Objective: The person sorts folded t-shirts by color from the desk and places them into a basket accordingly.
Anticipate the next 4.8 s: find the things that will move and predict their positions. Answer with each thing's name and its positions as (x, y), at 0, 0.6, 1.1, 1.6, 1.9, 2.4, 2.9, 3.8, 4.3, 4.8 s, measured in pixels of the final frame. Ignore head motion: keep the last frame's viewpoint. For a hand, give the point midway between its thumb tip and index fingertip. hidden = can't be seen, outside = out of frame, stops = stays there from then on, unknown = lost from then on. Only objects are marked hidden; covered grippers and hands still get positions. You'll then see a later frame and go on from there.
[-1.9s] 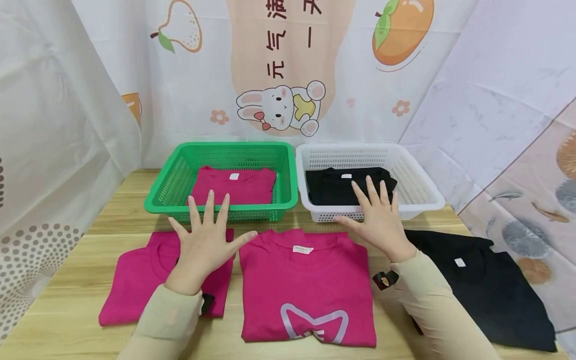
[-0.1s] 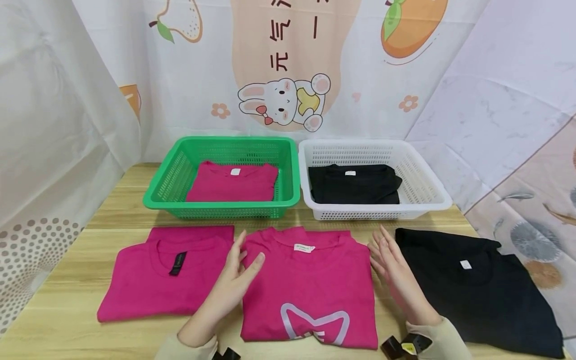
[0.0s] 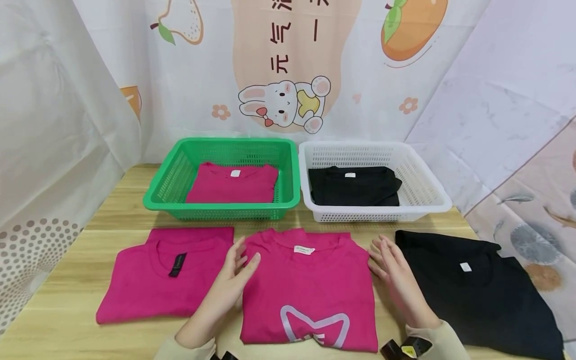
pink t-shirt with star print: (309, 289) (310, 290) (311, 291) (311, 292) (310, 292) (304, 284) (287, 255) (260, 188) (251, 166) (242, 158)
left hand: (248, 249) (248, 256) (261, 262) (270, 270) (268, 267) (252, 261) (234, 240) (208, 168) (204, 152) (196, 146)
right hand: (382, 239) (369, 253) (358, 260) (346, 271) (348, 275) (352, 272) (338, 240) (306, 169) (294, 146) (284, 141)

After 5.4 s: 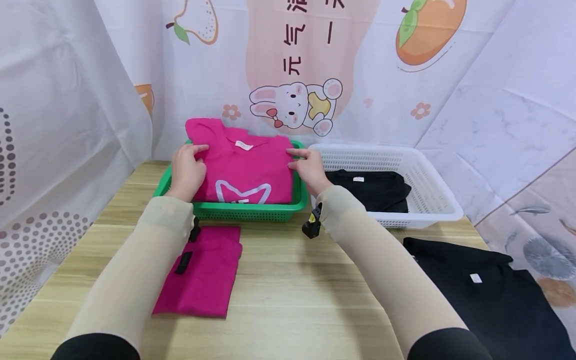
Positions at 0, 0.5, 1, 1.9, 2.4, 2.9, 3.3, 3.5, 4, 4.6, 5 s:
pink t-shirt with star print: (244, 169) (240, 184) stops
left hand: (201, 153) (191, 155) (206, 157) (191, 194) (181, 215) (168, 233) (162, 241) (159, 244) (151, 247) (145, 253) (139, 255)
right hand: (284, 155) (288, 161) (286, 162) (282, 187) (275, 207) (270, 225) (267, 233) (263, 240) (256, 252) (255, 258) (254, 259)

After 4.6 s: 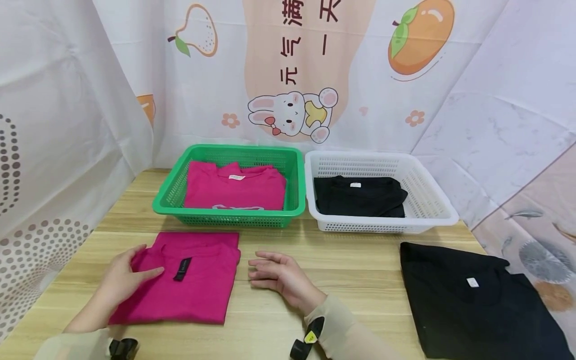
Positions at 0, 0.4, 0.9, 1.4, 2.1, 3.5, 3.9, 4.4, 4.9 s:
pink t-shirt with black label: (177, 280) (179, 279) (186, 280) (198, 284) (210, 284) (232, 239) (237, 223) (244, 198) (243, 178)
left hand: (145, 258) (139, 260) (147, 257) (165, 264) (183, 262) (202, 225) (205, 207) (208, 191) (203, 169)
right hand: (253, 262) (252, 263) (249, 270) (248, 269) (250, 273) (281, 222) (285, 207) (287, 185) (285, 166)

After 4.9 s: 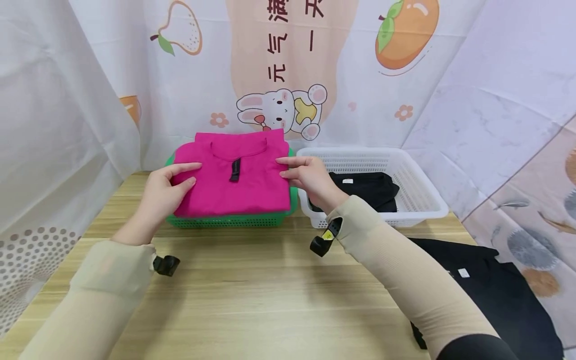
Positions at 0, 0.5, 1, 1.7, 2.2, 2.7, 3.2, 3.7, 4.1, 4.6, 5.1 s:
pink t-shirt with black label: (232, 178) (234, 176) (235, 178) (239, 192) stops
left hand: (191, 170) (196, 167) (196, 170) (191, 169) (207, 176) (224, 184) (240, 202) (256, 219) (273, 228) (290, 235) (305, 240)
right hand: (275, 165) (273, 166) (270, 170) (272, 174) (272, 184) (283, 195) (304, 212) (328, 228) (355, 232) (404, 235) (454, 241)

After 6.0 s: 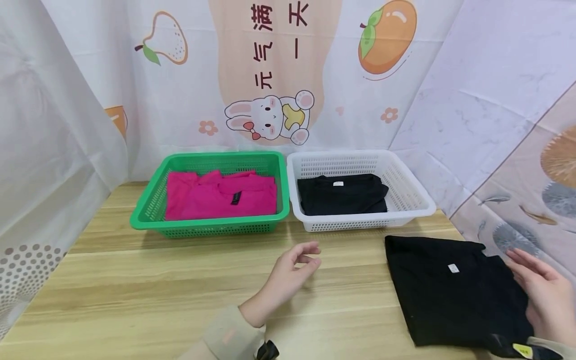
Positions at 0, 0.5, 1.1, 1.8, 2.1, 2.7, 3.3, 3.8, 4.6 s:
black folded t-shirt: (462, 292) (450, 291) (435, 291) (393, 292) (378, 296) (371, 299) (373, 296) (370, 278) (369, 246)
left hand: (319, 254) (325, 263) (331, 270) (334, 273) (329, 275) (331, 283) (333, 280) (323, 264) (319, 234)

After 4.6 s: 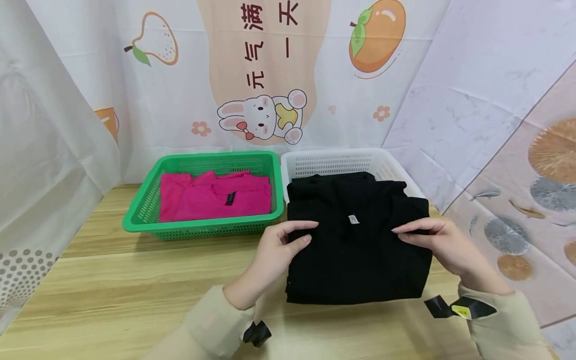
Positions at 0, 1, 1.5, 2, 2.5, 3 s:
black folded t-shirt: (356, 243) (360, 207) (354, 190) (351, 176) (348, 170) (344, 177)
left hand: (312, 233) (315, 204) (306, 185) (306, 172) (302, 163) (300, 171)
right hand: (399, 236) (400, 184) (393, 164) (390, 149) (383, 145) (378, 152)

